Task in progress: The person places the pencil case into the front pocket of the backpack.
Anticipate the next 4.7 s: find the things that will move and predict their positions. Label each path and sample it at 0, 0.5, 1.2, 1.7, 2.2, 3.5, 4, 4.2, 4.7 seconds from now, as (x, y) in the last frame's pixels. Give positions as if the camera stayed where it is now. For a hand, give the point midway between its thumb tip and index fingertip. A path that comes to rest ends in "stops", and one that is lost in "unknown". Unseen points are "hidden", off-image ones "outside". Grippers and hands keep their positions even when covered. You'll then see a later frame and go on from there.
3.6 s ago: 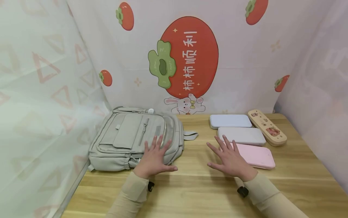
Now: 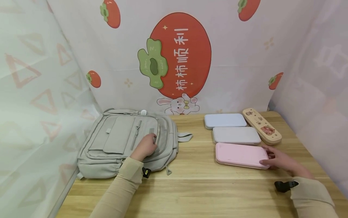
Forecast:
pink pencil case: (243, 156) (242, 155) (243, 156) (241, 156) hidden (202, 145) (188, 142) (182, 143) (172, 140)
left hand: (154, 142) (154, 141) (151, 137) (146, 134) (143, 133) (128, 127) (126, 127) stops

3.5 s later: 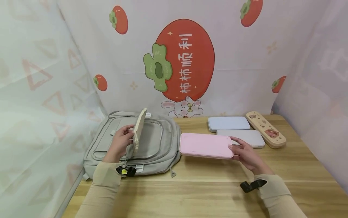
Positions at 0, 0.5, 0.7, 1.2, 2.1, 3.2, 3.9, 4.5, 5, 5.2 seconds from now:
pink pencil case: (207, 146) (192, 143) (187, 144) (178, 142) (163, 142) (146, 143) (144, 142) (144, 144) stops
right hand: (229, 142) (215, 138) (209, 138) (199, 137) (182, 137) (163, 137) (154, 138) (153, 141) (155, 141) (161, 141)

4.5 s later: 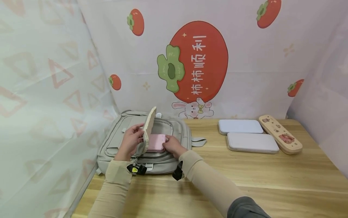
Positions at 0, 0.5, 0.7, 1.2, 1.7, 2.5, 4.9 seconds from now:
right hand: (163, 140) (165, 140) (171, 140) (188, 138) (206, 137) (231, 136) unknown

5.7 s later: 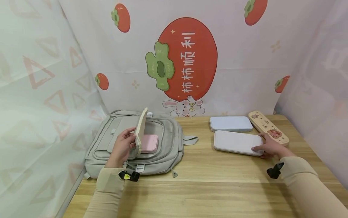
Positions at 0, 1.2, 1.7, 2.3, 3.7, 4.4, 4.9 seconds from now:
gray backpack: (134, 144) (134, 144) (134, 144) (134, 144) (135, 145) (136, 148) (137, 150)
light gray pencil case: (239, 143) (237, 142) (236, 139) (234, 135) (221, 129) (214, 129) (209, 129)
right hand: (258, 144) (257, 139) (257, 134) (256, 132) (242, 125) (235, 125) (230, 125)

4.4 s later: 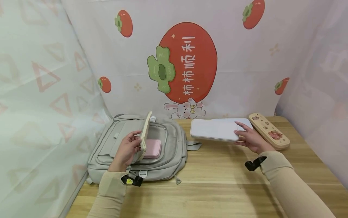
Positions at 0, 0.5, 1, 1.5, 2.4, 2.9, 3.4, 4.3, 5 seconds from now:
light gray pencil case: (215, 130) (209, 131) (203, 130) (195, 131) (182, 132) (177, 134) (171, 134) (161, 135) (158, 135)
right hand: (236, 126) (230, 126) (223, 126) (215, 126) (202, 128) (196, 129) (191, 129) (179, 131) (168, 133)

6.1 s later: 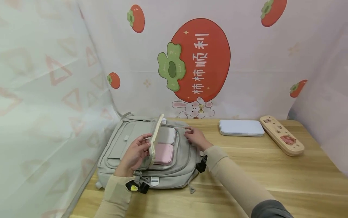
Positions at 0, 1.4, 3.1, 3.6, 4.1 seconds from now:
light blue pencil case: (241, 128) (241, 128) (240, 129) (238, 137) (238, 141)
right hand: (185, 131) (237, 123) (260, 130) (256, 136) (256, 140)

